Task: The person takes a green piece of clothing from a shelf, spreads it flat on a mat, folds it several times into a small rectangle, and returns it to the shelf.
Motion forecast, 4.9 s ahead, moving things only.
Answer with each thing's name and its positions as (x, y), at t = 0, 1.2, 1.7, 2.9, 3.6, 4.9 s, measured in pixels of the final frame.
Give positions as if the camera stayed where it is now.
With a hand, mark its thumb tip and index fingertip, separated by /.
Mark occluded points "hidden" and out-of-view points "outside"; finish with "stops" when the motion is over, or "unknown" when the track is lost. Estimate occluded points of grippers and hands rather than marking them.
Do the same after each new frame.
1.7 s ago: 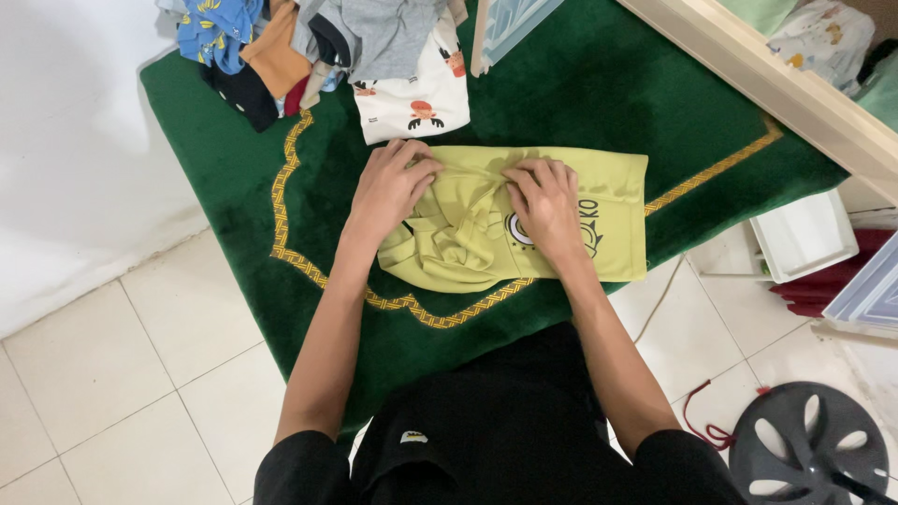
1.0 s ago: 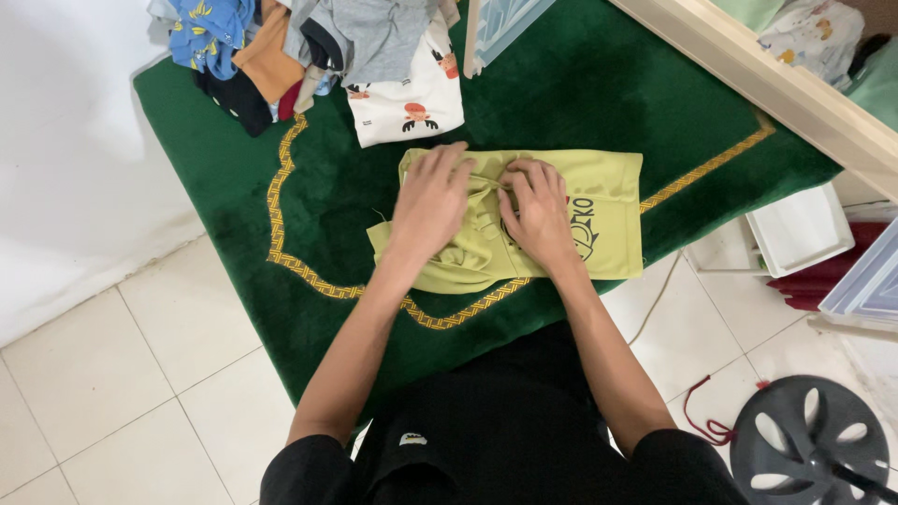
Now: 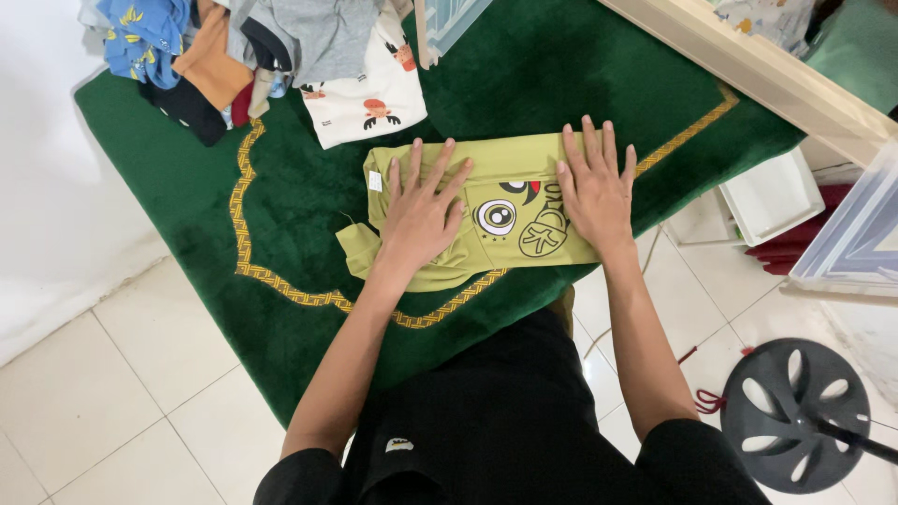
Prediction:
left hand: (460, 204)/(468, 162) (518, 200)/(521, 163) (498, 192)/(499, 151) (506, 201)/(514, 161) (499, 205)/(505, 167) (423, 191)/(419, 148)
right hand: (562, 165)/(569, 128) (605, 156)/(602, 125) (510, 175)/(515, 135) (611, 173)/(606, 164) (511, 168)/(524, 130) (443, 181)/(447, 134)

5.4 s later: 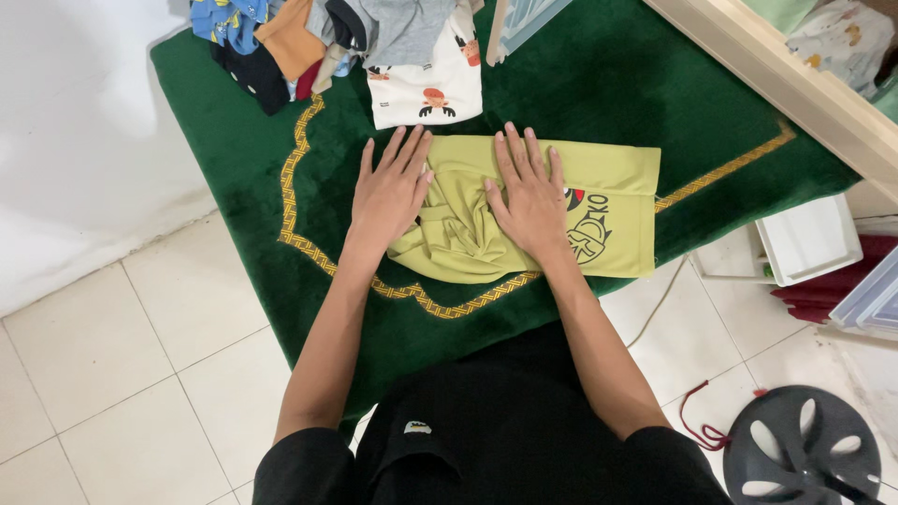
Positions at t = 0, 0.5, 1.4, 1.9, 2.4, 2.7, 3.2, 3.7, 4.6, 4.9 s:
left hand: (428, 173)/(425, 135) (485, 251)/(465, 228) (469, 247)/(456, 213) (475, 192)/(479, 179) (483, 191)/(470, 154) (463, 172)/(455, 160) (463, 158)/(458, 152) (527, 206)/(524, 181) (493, 183)/(486, 147) (493, 183)/(486, 139)
right hand: (489, 180)/(501, 134) (496, 178)/(504, 135) (493, 214)/(496, 200) (493, 228)/(511, 181) (551, 173)/(576, 146) (587, 165)/(603, 151) (592, 184)/(609, 158) (601, 168)/(603, 151) (510, 185)/(517, 155) (503, 188)/(519, 146)

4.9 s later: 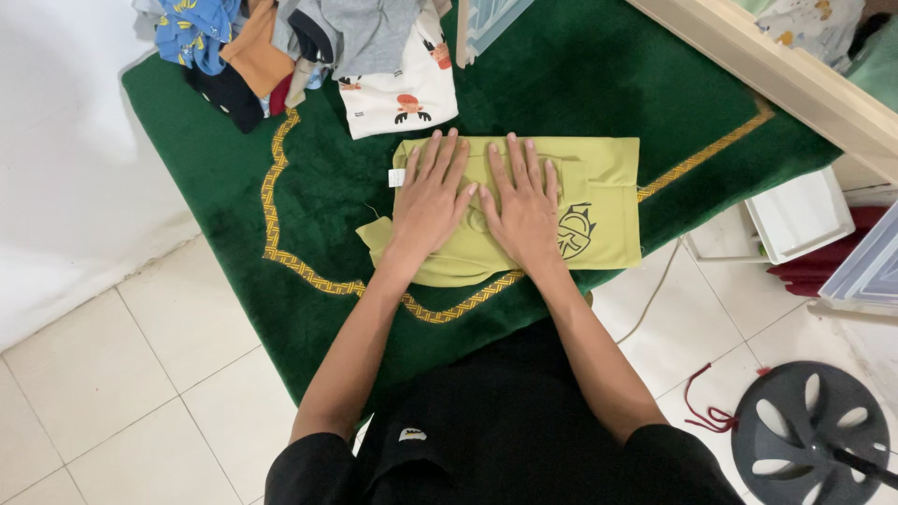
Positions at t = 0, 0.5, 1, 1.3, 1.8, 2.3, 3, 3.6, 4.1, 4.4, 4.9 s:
lime green printed long-sleeve shirt: (512, 206) (510, 207) (509, 207) (510, 205) (507, 209) (511, 210) (510, 208) (512, 190) stops
left hand: (472, 185)/(461, 141) (469, 190)/(462, 142) (506, 190)/(500, 151) (508, 196)/(503, 150) (465, 195)/(450, 143) (466, 167)/(459, 130) (469, 162)/(462, 142) (446, 143)/(469, 105) (507, 170)/(503, 123) (507, 172)/(503, 124) (473, 191)/(466, 148)
right hand: (482, 188)/(495, 145) (547, 177)/(571, 137) (515, 181)/(529, 143) (523, 183)/(536, 142) (566, 181)/(597, 144) (570, 166)/(579, 128) (574, 151)/(573, 147) (614, 125)/(615, 107) (517, 159)/(533, 116) (559, 161)/(584, 118) (589, 166)/(619, 134)

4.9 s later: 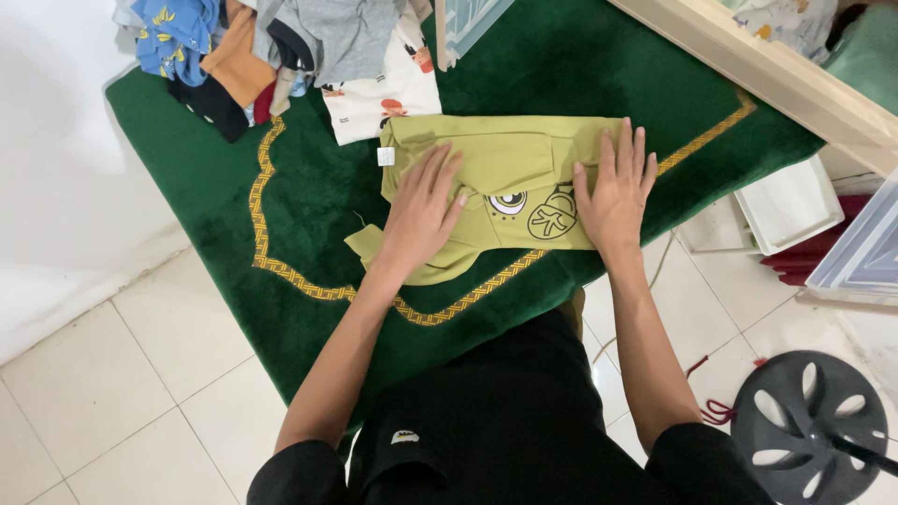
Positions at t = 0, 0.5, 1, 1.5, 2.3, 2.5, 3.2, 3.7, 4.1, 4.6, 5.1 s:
lime green printed long-sleeve shirt: (502, 188) (499, 183) (499, 181) (503, 166) (504, 162) (503, 160) (503, 160) (501, 161) (498, 160) (498, 170) (503, 187)
left hand: (463, 196)/(455, 153) (468, 273)/(453, 245) (454, 245)/(450, 237) (471, 186)/(454, 165) (463, 164)/(454, 141) (453, 161)/(462, 134) (504, 195)/(501, 150) (476, 209)/(485, 174) (434, 209)/(449, 185) (439, 221)/(451, 200) (476, 228)/(475, 218)
right hand: (579, 167)/(607, 134) (541, 250)/(543, 222) (580, 242)/(577, 228) (612, 175)/(612, 163) (613, 162)/(618, 151) (608, 165)/(619, 144) (544, 177)/(570, 133) (582, 179)/(612, 142) (579, 213)/(577, 192) (579, 209)/(582, 206) (564, 211)/(571, 208)

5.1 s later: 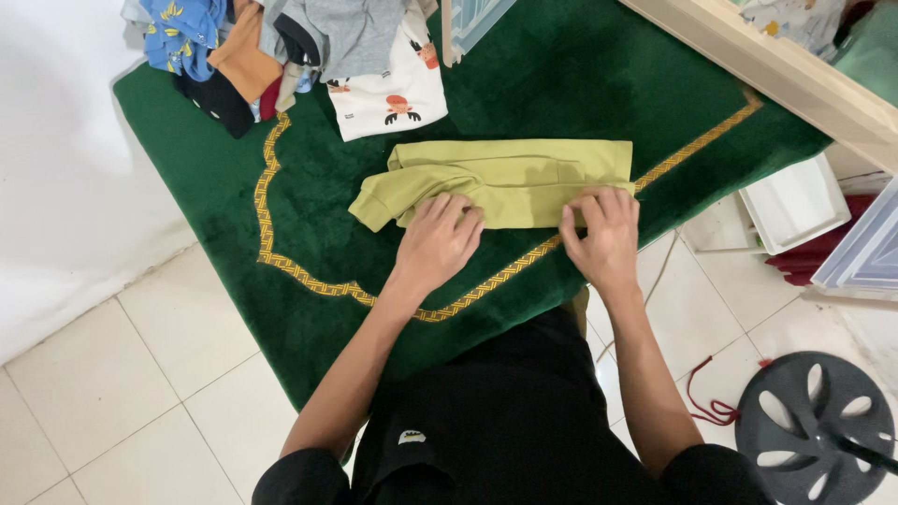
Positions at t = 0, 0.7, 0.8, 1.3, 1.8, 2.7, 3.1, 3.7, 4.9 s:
lime green printed long-sleeve shirt: (507, 184) (504, 186) (503, 186) (503, 188) (495, 184) (487, 186) (494, 184) (500, 185) (507, 189)
left hand: (479, 225)/(478, 215) (493, 195)/(495, 168) (496, 194)/(495, 159) (489, 200)/(490, 162) (393, 211)/(387, 186) (474, 205)/(481, 188) (428, 208)/(420, 185) (416, 217)/(424, 208) (480, 168)/(473, 164)
right hand: (567, 209)/(574, 206) (546, 190)/(565, 161) (547, 189)/(570, 151) (574, 179)/(594, 146) (469, 201)/(469, 178) (526, 182)/(489, 181) (542, 182)/(543, 161) (559, 184)/(565, 164) (567, 171)/(568, 166)

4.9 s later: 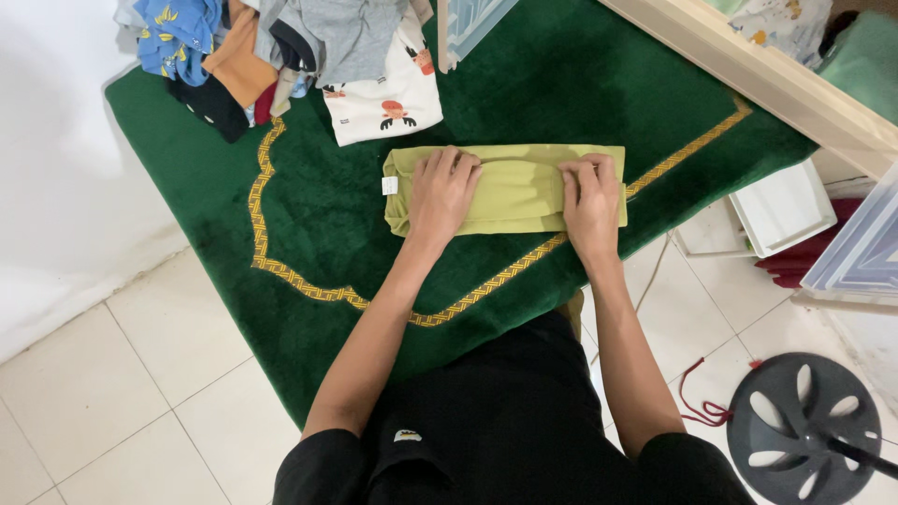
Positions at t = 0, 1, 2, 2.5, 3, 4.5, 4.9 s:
lime green printed long-sleeve shirt: (507, 189) (500, 186) (491, 187) (489, 185) (483, 186) (489, 194) (491, 197)
left hand: (480, 168)/(473, 164) (457, 196)/(454, 153) (367, 163)/(368, 148) (373, 168)/(369, 151) (370, 168)/(374, 152) (442, 184)/(442, 156) (458, 181)/(450, 174)
right hand: (566, 172)/(568, 167) (497, 188)/(508, 148) (432, 182)/(428, 163) (389, 167)/(391, 161) (396, 153)/(400, 149) (536, 178)/(537, 167) (546, 181)/(549, 174)

